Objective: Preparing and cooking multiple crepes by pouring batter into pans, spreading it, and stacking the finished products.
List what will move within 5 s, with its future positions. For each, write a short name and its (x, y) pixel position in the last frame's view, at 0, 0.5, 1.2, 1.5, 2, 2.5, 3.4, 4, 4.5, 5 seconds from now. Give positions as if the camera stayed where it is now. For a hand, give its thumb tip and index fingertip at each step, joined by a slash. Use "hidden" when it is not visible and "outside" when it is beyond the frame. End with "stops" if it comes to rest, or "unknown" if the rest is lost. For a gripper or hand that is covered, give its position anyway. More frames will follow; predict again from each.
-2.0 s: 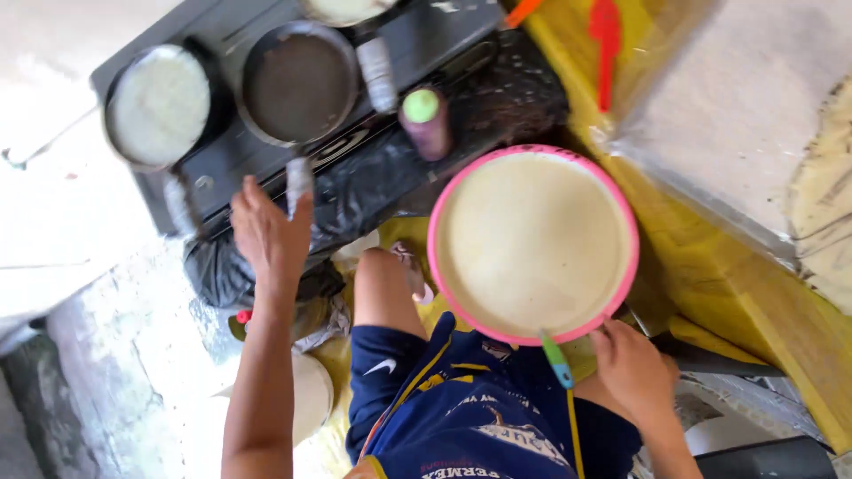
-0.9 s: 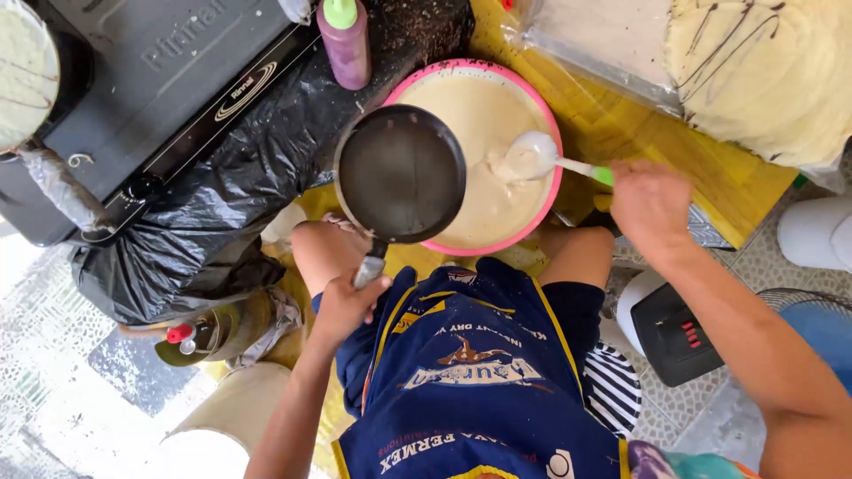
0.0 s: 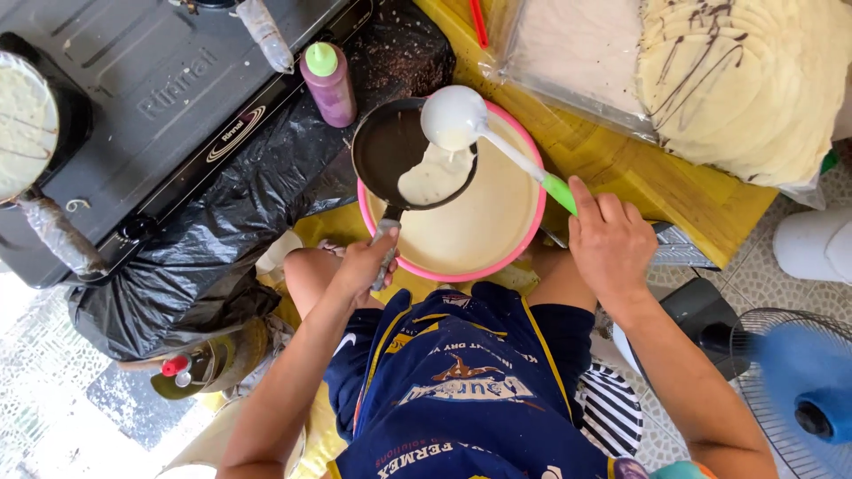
small black frying pan with wrapped handle: (414, 154) (447, 130) (489, 194) (506, 192) (445, 173) (459, 171) (457, 173) outside outside outside
small black frying pan with wrapped handle: (226, 3) (226, 3) (226, 3) (226, 3) (226, 3) (226, 3) (226, 3) outside (586, 67) (724, 87)
ladle with green handle: (513, 156) (505, 190) (546, 180) (533, 188) (552, 210) (516, 247) (518, 257) (520, 264) stops
thin crepe with chocolate lines: outside outside outside outside outside outside outside (388, 36) (579, 88) (628, 77)
thin crepe with chocolate lines: hidden hidden (490, 193) (506, 192) (447, 173) (455, 167) (468, 158) outside outside outside
left hand: (396, 231)/(397, 255) (440, 239)/(440, 254) (446, 278)/(435, 293) (462, 290)/(457, 300) (403, 262)/(377, 264) (378, 239)/(366, 236) (440, 272)/(440, 285) (244, 53)/(264, 87) (152, 41)/(177, 58) (256, 214)/(250, 222)
right hand: (584, 210)/(571, 181) (590, 245)/(572, 219) (589, 247)/(594, 217) (589, 247)/(584, 216) (592, 258)/(592, 234) (543, 271)/(534, 253) (237, 41)/(298, 25) outside (627, 217)/(604, 199) (702, 225)/(735, 200)

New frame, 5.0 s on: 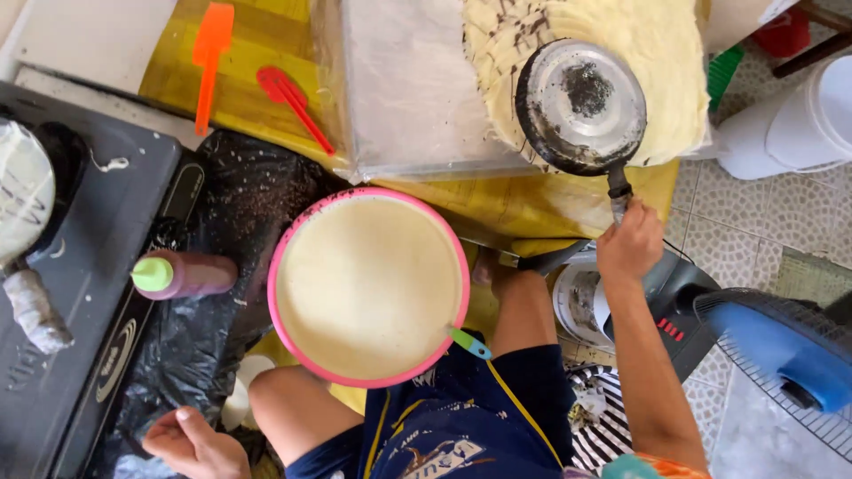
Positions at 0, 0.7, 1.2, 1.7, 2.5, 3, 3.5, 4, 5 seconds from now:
small black frying pan with wrapped handle: (580, 106) (198, 209) outside (334, 354) (335, 332) outside (316, 323) (323, 294) (326, 280)
ladle with green handle: (465, 341) (465, 341) (465, 341) (465, 341) (465, 341) (465, 341) (459, 304) (457, 263) (368, 339)
purple squeeze bottle with green cap: (186, 274) (201, 252) (210, 238) (408, 311) (461, 282) (162, 295) (174, 288) stops
thin crepe with chocolate lines: (493, 128) (557, 89) stops
left hand: (180, 412)/(179, 419) (399, 364)/(371, 316) outside (384, 430)/(375, 456) (383, 423)/(379, 434) outside (356, 405)/(343, 419) (330, 367)/(306, 378) (368, 352)/(380, 363)
right hand: (619, 225)/(637, 197) (385, 310)/(350, 324) (219, 263)/(227, 200) (388, 316)/(394, 266) (437, 294)/(465, 245) (170, 331)/(168, 265) (480, 292)/(488, 287) (525, 242)/(531, 234) (492, 298)/(466, 281)

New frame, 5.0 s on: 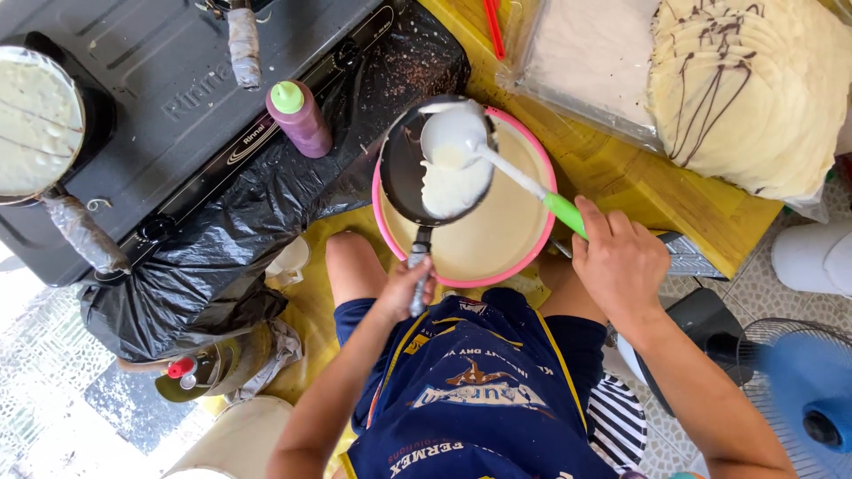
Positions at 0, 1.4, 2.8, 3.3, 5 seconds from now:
small black frying pan with wrapped handle: (438, 161) (519, 192) (458, 167) (402, 153) outside
small black frying pan with wrapped handle: (21, 124) (21, 124) (21, 124) outside outside
ladle with green handle: (515, 174) (550, 189) (517, 269) hidden (532, 279)
thin crepe with chocolate lines: (24, 124) (24, 124) (24, 124) outside outside
left hand: (429, 254)/(432, 271) (479, 294)/(467, 304) (417, 260)/(403, 264) (344, 274)/(349, 288) (329, 347)/(337, 340)
right hand: (591, 229)/(580, 199) (597, 256)/(603, 224) (506, 275)/(515, 255) (4, 218)/(17, 228) (800, 46)/(830, 12)

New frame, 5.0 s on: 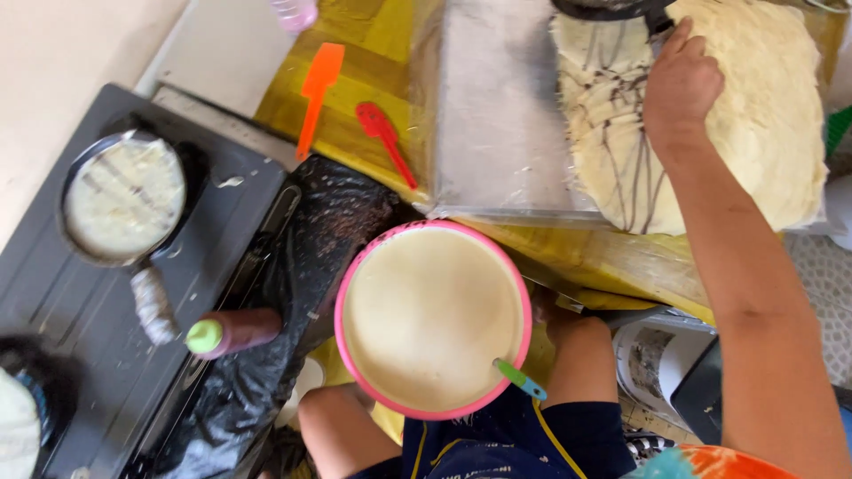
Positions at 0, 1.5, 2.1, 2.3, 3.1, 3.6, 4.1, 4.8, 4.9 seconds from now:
small black frying pan with wrapped handle: (610, 5) (357, 210) (296, 259) (170, 381) (367, 315) (428, 302) (129, 466) (365, 313) (371, 306)
ladle with green handle: (515, 377) (515, 377) (515, 377) (515, 377) (515, 377) (515, 377) (499, 346) (479, 309) (476, 299)
purple squeeze bottle with green cap: (234, 331) (234, 331) (234, 331) (234, 331) (444, 354) (511, 359) (220, 319) (168, 334) (168, 334)
left hand: (330, 473)/(337, 462) outside outside outside (382, 435)/(382, 474) (426, 427)/(419, 451) outside (365, 435)/(361, 466) (367, 421)/(362, 450)
right hand: (679, 51)/(694, 15) (424, 327)/(416, 309) (416, 400)/(403, 427) (322, 454)/(320, 452) (426, 397)/(418, 322) (506, 382)/(508, 310) (236, 331)/(238, 274) (501, 315)/(507, 313) (501, 296)/(508, 299)

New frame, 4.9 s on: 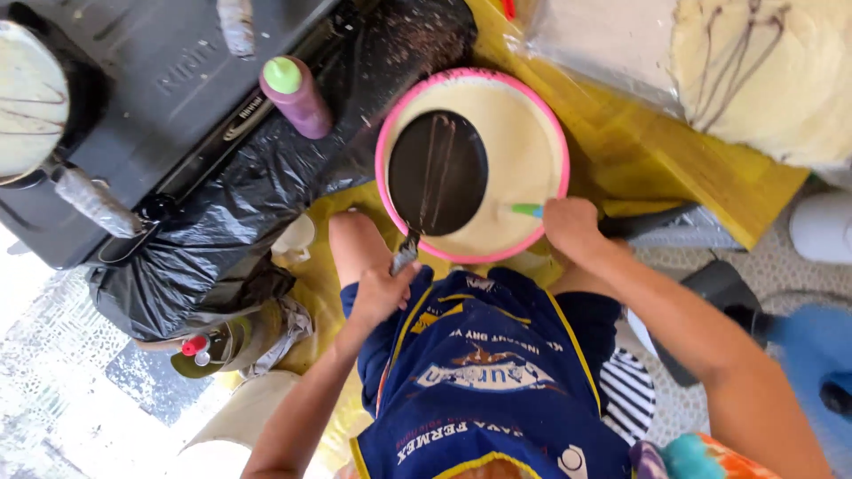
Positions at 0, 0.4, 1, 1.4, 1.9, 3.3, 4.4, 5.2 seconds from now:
small black frying pan with wrapped handle: (236, 24) (236, 24) (236, 24) (236, 24) (236, 24) (236, 24) (236, 24) outside
small black frying pan with wrapped handle: (438, 173) (402, 153) (431, 129) (447, 126) (442, 121) (469, 150) (478, 130) outside
ladle with green handle: (524, 209) (541, 193) (575, 159) (530, 153) (540, 131) (585, 166) (538, 239) (547, 250)
left hand: (418, 266)/(406, 291) (401, 258)/(396, 281) (395, 222)/(374, 222) (421, 201)/(415, 227) (428, 222)/(436, 245) (429, 242)/(403, 246) (407, 216)/(390, 215) outside/(301, 44)
right hand: (551, 212)/(554, 218) (533, 185)/(532, 189) (644, 181)/(644, 171) (601, 198)/(594, 171) (615, 181)/(605, 155) (624, 214)/(635, 191) (534, 257)/(545, 228) outside

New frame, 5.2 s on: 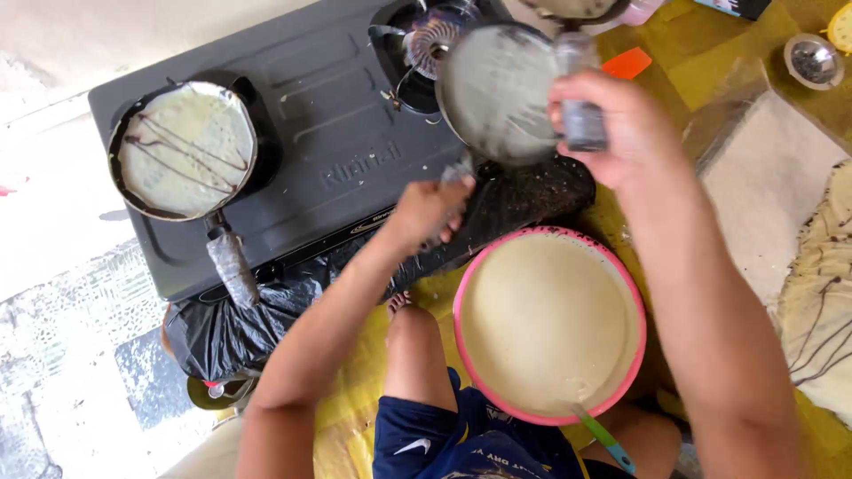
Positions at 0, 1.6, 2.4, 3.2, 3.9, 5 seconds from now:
small black frying pan with wrapped handle: (575, 7) outside (328, 323) (551, 352) (302, 336) (539, 300)
small black frying pan with wrapped handle: (503, 93) (428, 82) stops
ladle with green handle: (602, 436) (602, 436) (602, 436) (602, 436) hidden (664, 393)
purple squeeze bottle with green cap: hidden hidden (437, 247) (650, 409) (433, 223) (444, 219)
right hand: (568, 85)/(562, 90) (833, 281)/outside (421, 256)/(458, 225) (625, 420)/(643, 368) (425, 248)/(467, 206) (714, 440)/(714, 419)

